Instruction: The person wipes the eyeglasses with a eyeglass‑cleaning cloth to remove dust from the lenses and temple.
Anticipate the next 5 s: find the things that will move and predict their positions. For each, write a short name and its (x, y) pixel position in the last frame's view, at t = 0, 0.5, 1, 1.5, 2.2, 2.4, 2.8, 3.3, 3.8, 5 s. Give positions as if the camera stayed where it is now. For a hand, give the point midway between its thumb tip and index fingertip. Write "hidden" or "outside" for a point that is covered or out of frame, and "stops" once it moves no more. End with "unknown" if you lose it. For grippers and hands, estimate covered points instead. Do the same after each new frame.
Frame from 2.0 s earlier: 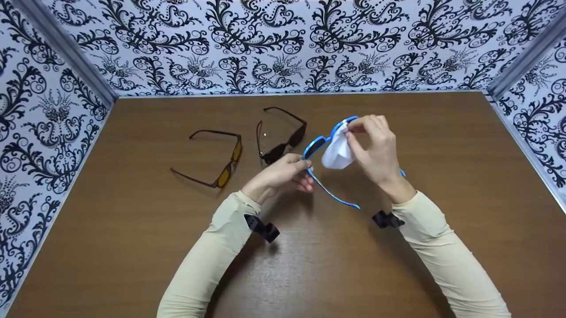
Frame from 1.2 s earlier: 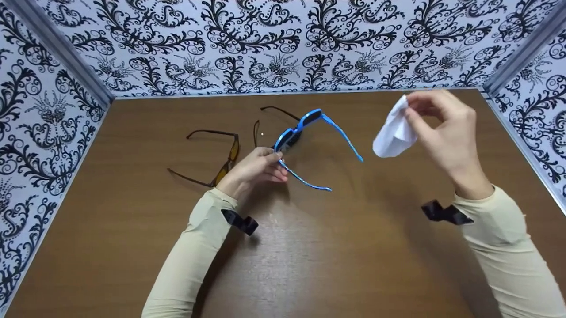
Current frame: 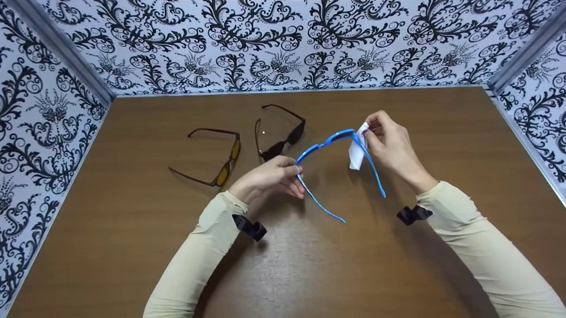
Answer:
blue-framed sunglasses: (323, 145) (311, 133) (300, 128) (326, 149) (299, 126) (293, 125) (302, 131) (313, 143) (318, 149) (312, 148)
white cleaning cloth: (358, 148) (357, 153) (361, 164) (361, 154) (361, 165) (363, 163) (357, 169) (356, 166) (350, 167) (348, 176)
left hand: (305, 176) (296, 164) (289, 159) (307, 178) (288, 156) (284, 154) (290, 161) (298, 173) (298, 176) (291, 173)
right hand: (369, 132) (368, 141) (366, 150) (366, 138) (369, 152) (373, 150) (366, 157) (361, 149) (359, 156) (358, 169)

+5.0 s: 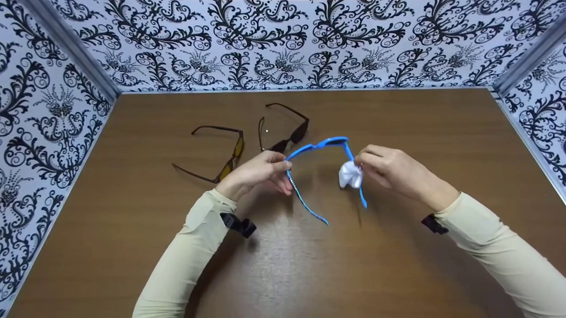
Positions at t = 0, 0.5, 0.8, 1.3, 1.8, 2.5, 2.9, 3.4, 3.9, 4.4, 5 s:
blue-framed sunglasses: (315, 147) (305, 137) (311, 137) (317, 137) (325, 136) (312, 130) (324, 140) (330, 141) (316, 135) (316, 135) (325, 141)
white cleaning cloth: (350, 175) (350, 191) (328, 202) (313, 186) (311, 171) (340, 203) (319, 190) (316, 177) (343, 200) (348, 210) (327, 203)
left hand: (294, 171) (288, 165) (294, 166) (302, 169) (309, 167) (299, 161) (308, 168) (314, 170) (302, 161) (302, 161) (310, 170)
right hand: (361, 168) (360, 182) (339, 195) (316, 178) (317, 167) (347, 192) (324, 180) (319, 170) (346, 190) (353, 196) (322, 189)

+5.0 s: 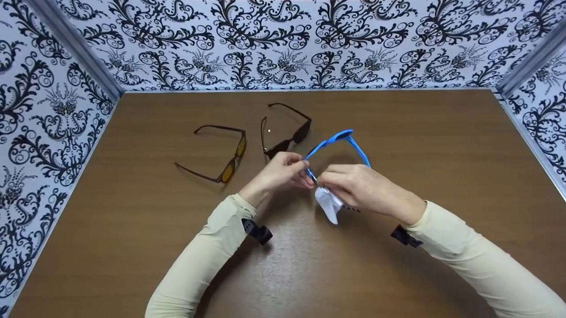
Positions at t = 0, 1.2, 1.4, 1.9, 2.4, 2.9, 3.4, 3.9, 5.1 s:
blue-framed sunglasses: (327, 141) (326, 143) (322, 140) (322, 139) (333, 141) (319, 133) (309, 122) (326, 113) (351, 169)
white cleaning cloth: (329, 203) (322, 198) (337, 209) (337, 203) (321, 190) (340, 206) (361, 181) (381, 145) (396, 161)
left hand: (312, 170) (314, 169) (311, 167) (313, 169) (319, 170) (309, 165) (298, 156) (309, 143) (320, 164)
right hand: (324, 189) (325, 183) (335, 195) (332, 186) (321, 173) (340, 192) (367, 169) (397, 136) (414, 148)

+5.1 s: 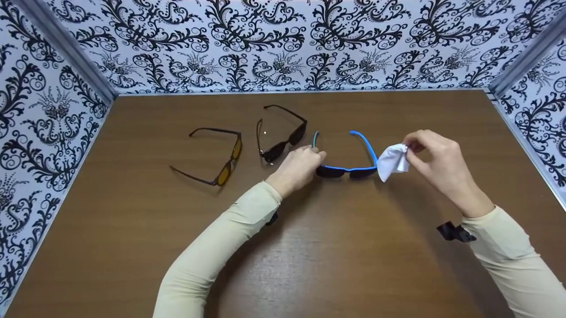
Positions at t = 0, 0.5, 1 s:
white cleaning cloth: (392, 162) (379, 170) (337, 188)
left hand: (317, 165) (315, 167) (295, 160)
right hand: (409, 148) (396, 157) (344, 176)

